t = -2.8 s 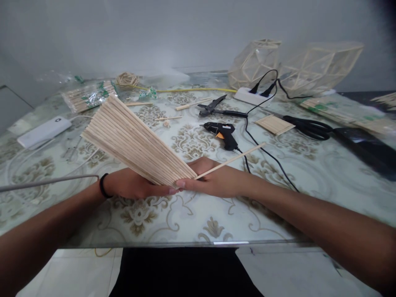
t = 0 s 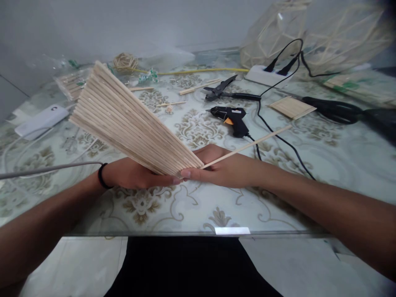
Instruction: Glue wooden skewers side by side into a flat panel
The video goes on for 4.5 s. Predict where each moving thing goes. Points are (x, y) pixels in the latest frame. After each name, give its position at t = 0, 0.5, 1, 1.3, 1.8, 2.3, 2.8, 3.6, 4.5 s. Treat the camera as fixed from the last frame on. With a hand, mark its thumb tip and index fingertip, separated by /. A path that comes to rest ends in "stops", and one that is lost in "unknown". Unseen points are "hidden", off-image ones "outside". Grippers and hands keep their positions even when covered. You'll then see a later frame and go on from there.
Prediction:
flat panel of wooden skewers: (130, 130) (130, 129) (130, 128) (130, 127) (130, 127) (136, 135) stops

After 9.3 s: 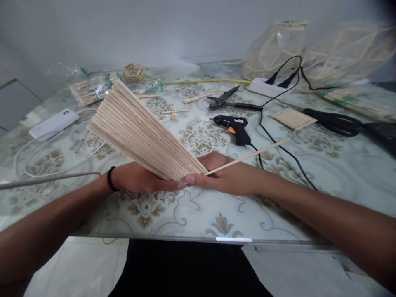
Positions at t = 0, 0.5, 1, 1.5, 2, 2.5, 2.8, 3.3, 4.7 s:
right hand: (185, 181)/(190, 189) (184, 182)/(194, 188) (184, 184)/(197, 189) (184, 182)/(201, 187) (184, 183)/(200, 188) (184, 182)/(192, 189) (184, 181)/(195, 189) (184, 183)/(194, 188) (183, 180)/(197, 187)

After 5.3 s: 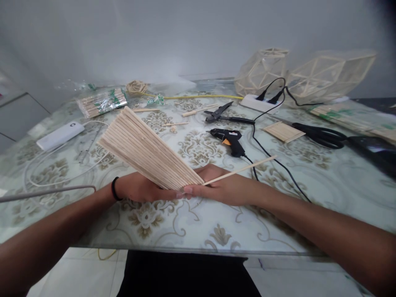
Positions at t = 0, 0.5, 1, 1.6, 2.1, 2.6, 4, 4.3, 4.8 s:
flat panel of wooden skewers: (148, 153) (151, 154) (152, 157) (150, 161) (154, 157) stops
left hand: (182, 197)/(190, 197) (178, 197)/(187, 203) (176, 200)/(183, 200) (178, 205)/(185, 203) (180, 202)/(189, 200) (180, 202)/(193, 199) stops
right hand: (183, 191)/(192, 202) (182, 195)/(187, 203) (183, 196)/(181, 204) (184, 215)/(190, 210) (184, 205)/(195, 208) (183, 205)/(195, 205) (182, 202)/(194, 204) stops

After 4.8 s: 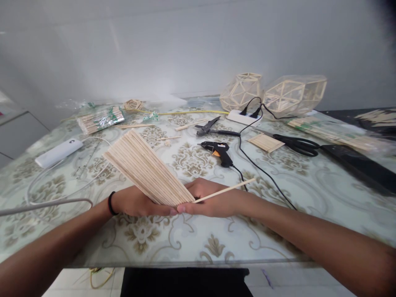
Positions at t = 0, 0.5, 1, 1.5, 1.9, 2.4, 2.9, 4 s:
flat panel of wooden skewers: (147, 171) (147, 171) (145, 172) (149, 172) (153, 171) (152, 171) (153, 163) hidden
black hot glue gun: (218, 150) (218, 150) (218, 150) (218, 150) (218, 150) (217, 149) (207, 147) (195, 185)
left hand: (174, 215)/(186, 208) (175, 213)/(185, 212) (176, 213)/(187, 215) (174, 214)/(187, 207) (175, 215)/(180, 207) (175, 217)/(180, 209) (169, 209)/(168, 213) unknown
right hand: (176, 216)/(186, 214) (178, 213)/(182, 218) (177, 210)/(181, 220) (180, 211)/(187, 215) (197, 156)/(187, 157) (211, 152)/(221, 143) (208, 157)/(210, 139) (184, 202)/(198, 197)

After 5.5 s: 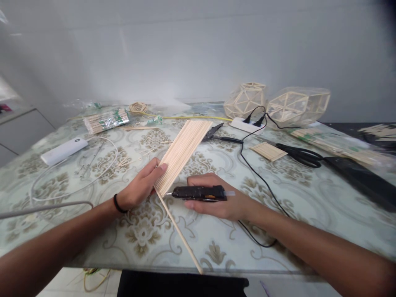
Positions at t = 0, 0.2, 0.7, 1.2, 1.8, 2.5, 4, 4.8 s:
black hot glue gun: (201, 193) (202, 192) (204, 188) (206, 187) (209, 182) (217, 172) stops
right hand: (183, 209)/(207, 201) (184, 205)/(208, 199) (185, 206)/(209, 196) (193, 197)/(210, 195) (197, 193)/(209, 193) (202, 181)/(212, 184) (199, 176)/(210, 181) (197, 173)/(209, 177)

